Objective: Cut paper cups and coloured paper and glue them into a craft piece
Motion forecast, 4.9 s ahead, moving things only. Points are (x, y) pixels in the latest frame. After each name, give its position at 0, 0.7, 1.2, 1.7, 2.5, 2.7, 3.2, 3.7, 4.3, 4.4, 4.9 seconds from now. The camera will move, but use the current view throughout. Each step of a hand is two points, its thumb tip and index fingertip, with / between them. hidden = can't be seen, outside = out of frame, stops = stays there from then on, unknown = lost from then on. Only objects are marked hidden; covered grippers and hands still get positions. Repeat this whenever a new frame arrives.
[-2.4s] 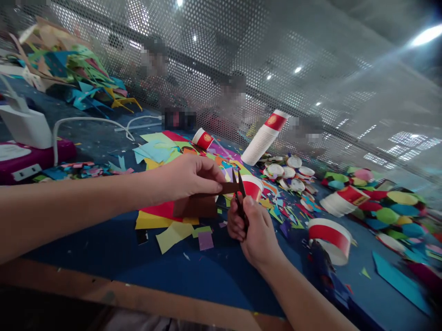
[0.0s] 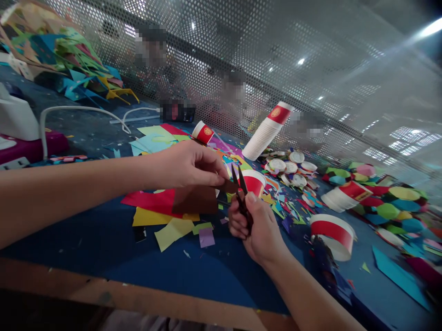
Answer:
small dark red thread snips: (242, 195) (235, 197) (236, 198) (235, 195) (234, 195) (235, 195) (236, 194) (277, 180) (282, 174) (279, 166) (260, 142)
brown paper strip: (229, 187) (223, 185) (224, 185) (224, 184) (224, 186) (224, 186) (224, 184) (219, 186) (223, 246) (227, 277) (227, 277)
left hand: (222, 181)/(224, 182) (219, 181)/(217, 181) (217, 177)/(217, 178) (216, 178)/(218, 179) (216, 178)/(217, 179) (217, 178)/(218, 179) (218, 179)/(217, 179) (221, 181)/(230, 182) (238, 234)/(222, 224) (243, 243)/(226, 233) (266, 224)/(252, 193)
right hand: (245, 188)/(235, 209) (237, 189)/(231, 212) (238, 189)/(231, 212) (237, 189)/(232, 212) (237, 190)/(231, 211) (237, 189)/(231, 211) (238, 188)/(233, 211) (287, 173)/(257, 189) (295, 146)/(260, 169) (297, 136)/(261, 157) (276, 126)/(259, 125)

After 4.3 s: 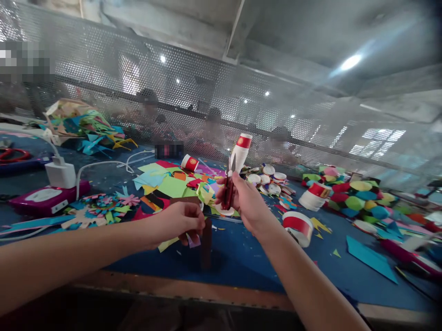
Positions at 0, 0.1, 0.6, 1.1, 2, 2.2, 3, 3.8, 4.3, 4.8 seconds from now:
small dark red thread snips: (229, 184) (228, 180) (219, 166) (251, 146) (235, 183) (228, 163) (268, 124) hidden hidden hidden
brown paper strip: (207, 244) (212, 268) (212, 268) (212, 268) (212, 268) (212, 268) (212, 268) (212, 268) (212, 268) (210, 262)
left hand: (210, 227)/(201, 225) (215, 234)/(205, 232) (232, 220)/(225, 202) (201, 198)/(204, 206) (222, 221)/(215, 199) (235, 231)/(237, 203) (197, 196)/(193, 193) unknown
right hand: (229, 167)/(219, 183) (231, 162)/(218, 176) (228, 155)/(213, 157) (261, 129)/(242, 140) (244, 166)/(221, 182) (239, 140)/(221, 158) (276, 111)/(251, 127) (250, 207)/(255, 206) (234, 222)/(232, 221) (230, 205)/(225, 199)

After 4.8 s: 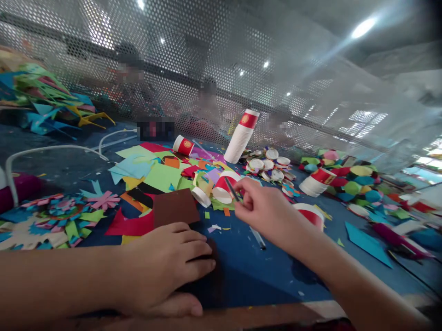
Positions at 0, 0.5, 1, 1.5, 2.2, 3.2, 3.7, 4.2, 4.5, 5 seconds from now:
brown paper strip: (217, 274) (225, 255) (223, 232) (222, 230) (222, 234) stops
clear pen with black tip: (247, 217) (291, 198) (270, 212) (258, 202) (258, 207) (255, 200) (258, 202) (255, 200) (257, 201) (253, 202)
left hand: (205, 311)/(219, 268) (223, 287)/(223, 241) (218, 243)/(225, 241) (216, 239)/(222, 244) (219, 242)/(226, 245) (217, 240)/(224, 245) (217, 237)/(223, 245) (216, 239)/(222, 248) (215, 239)/(223, 248) (217, 242)/(223, 249)
right hand: (238, 202)/(231, 193) (269, 169)/(263, 189) (228, 212)/(235, 214) (225, 210)/(235, 216) (224, 198)/(230, 205) (225, 210)/(236, 215) (229, 213)/(240, 217) (229, 210)/(237, 215) (233, 210)/(241, 216) (227, 212)/(236, 216)

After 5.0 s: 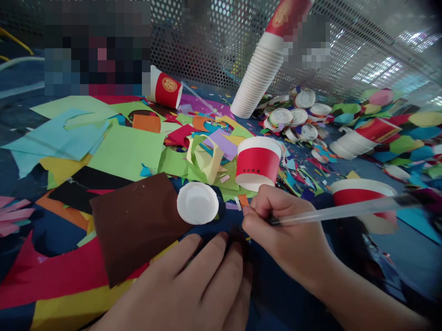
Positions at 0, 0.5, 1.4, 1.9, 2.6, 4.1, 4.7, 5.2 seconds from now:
clear pen with black tip: (330, 213) (328, 216) (333, 214) (333, 217) (335, 211) (332, 214) (330, 215) (337, 205)
left hand: (238, 287)/(245, 273) (239, 284)/(244, 268) (236, 278)/(246, 267) (237, 282)/(244, 273) (237, 279)/(246, 272) (235, 274)/(246, 270) stops
right hand: (250, 213)/(271, 226) (252, 212)/(273, 228) (252, 213)/(275, 226) (253, 214)/(276, 227) (253, 215)/(279, 225) (250, 213)/(275, 226) (251, 214)/(277, 228) (255, 207)/(283, 221)

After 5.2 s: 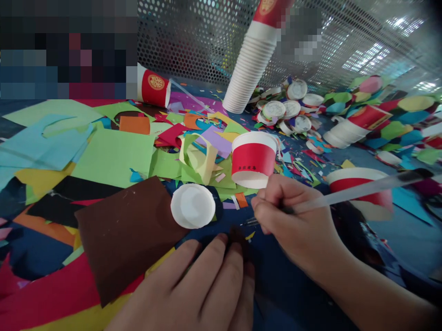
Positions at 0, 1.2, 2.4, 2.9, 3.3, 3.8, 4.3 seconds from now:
small dark red thread snips: hidden hidden hidden (320, 201) (279, 176) (315, 165) hidden
brown paper strip: (238, 239) (237, 240) (236, 289) (233, 278) (240, 283) (266, 178) hidden
clear pen with black tip: (335, 198) (328, 206) outside stops
left hand: (237, 279)/(249, 270) (241, 290)/(248, 278) (222, 258)/(233, 233) (224, 291)/(234, 272) (225, 279)/(232, 263) (280, 223)/(248, 199) unknown
right hand: (253, 206)/(281, 218) (251, 211)/(278, 225) (302, 192)/(273, 184) (343, 146)/(324, 155) (279, 183)/(278, 172) (304, 149)/(303, 139) unknown

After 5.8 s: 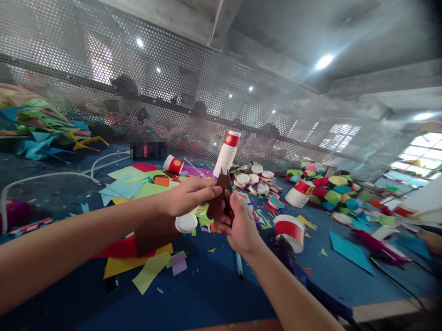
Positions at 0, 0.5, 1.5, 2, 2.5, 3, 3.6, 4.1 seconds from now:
small dark red thread snips: (228, 195) (227, 195) (241, 186) (252, 182) (256, 184) (248, 181) (232, 201) (231, 202)
brown paper strip: (218, 197) (217, 197) (226, 190) (227, 195) (225, 187) (204, 158) (217, 171) (216, 172)
left hand: (229, 191)/(216, 208) (228, 191)/(217, 209) (222, 186)/(223, 183) (223, 200)/(216, 199) (225, 188)/(216, 188) (216, 169)/(215, 169) (227, 181)/(225, 184) (225, 183)/(225, 187)
right hand: (233, 188)/(222, 209) (232, 187)/(224, 208) (223, 193)/(229, 198) (234, 185)/(236, 184) (258, 180)/(244, 185) (246, 184)/(237, 190) (238, 192)/(223, 211) (237, 195)/(221, 212)

